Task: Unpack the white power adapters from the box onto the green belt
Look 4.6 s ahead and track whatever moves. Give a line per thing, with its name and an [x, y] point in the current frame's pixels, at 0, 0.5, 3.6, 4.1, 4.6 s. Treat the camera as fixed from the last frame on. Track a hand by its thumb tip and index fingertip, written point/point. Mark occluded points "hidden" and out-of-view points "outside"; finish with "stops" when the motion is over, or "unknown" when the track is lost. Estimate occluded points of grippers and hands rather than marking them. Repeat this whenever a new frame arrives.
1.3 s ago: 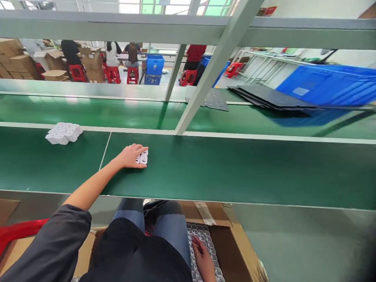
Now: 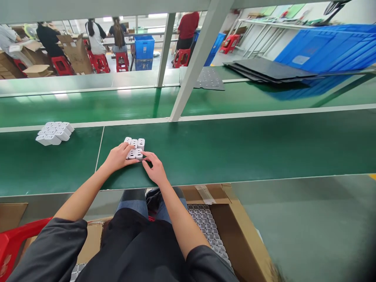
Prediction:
bunch of three white power adapters: [135, 143] [135, 143] [135, 143] [137, 144] [148, 163]
left hand: [138, 160]/[134, 148] [135, 155]/[133, 150] [195, 179]/[197, 170] [143, 149]/[143, 134] [147, 155]/[149, 153]

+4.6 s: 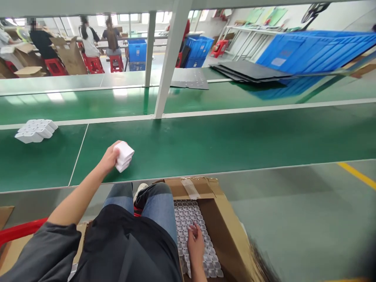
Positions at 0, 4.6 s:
bunch of three white power adapters: [123, 156] [65, 155]
left hand: [118, 146]/[126, 147] [61, 141]/[82, 140]
right hand: [190, 219]/[190, 214] [181, 194]/[182, 192]

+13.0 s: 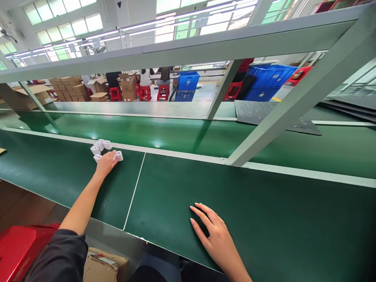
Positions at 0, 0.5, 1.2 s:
bunch of three white power adapters: [115, 157] [118, 154] [150, 235]
left hand: [118, 158]/[115, 151] [125, 153]/[115, 148] [147, 206]/[163, 203]
right hand: [194, 220]/[191, 208] [193, 219]/[190, 209] [187, 266]/[187, 234]

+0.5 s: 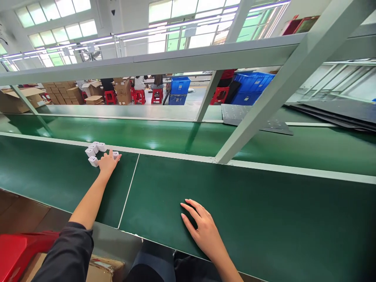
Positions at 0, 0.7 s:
bunch of three white power adapters: [113, 156] [144, 229]
left hand: [120, 154]/[111, 150] [141, 201]/[156, 199]
right hand: [184, 214]/[181, 205] [176, 253]/[176, 224]

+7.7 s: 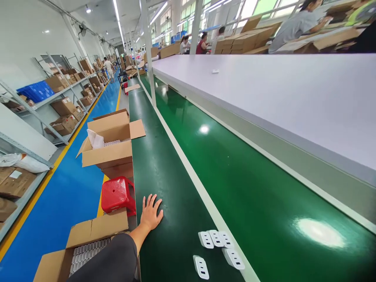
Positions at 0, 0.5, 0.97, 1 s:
left hand: [160, 211]/[162, 201] [160, 209]/[167, 199] [165, 173]/[170, 169] [165, 173]/[170, 169]

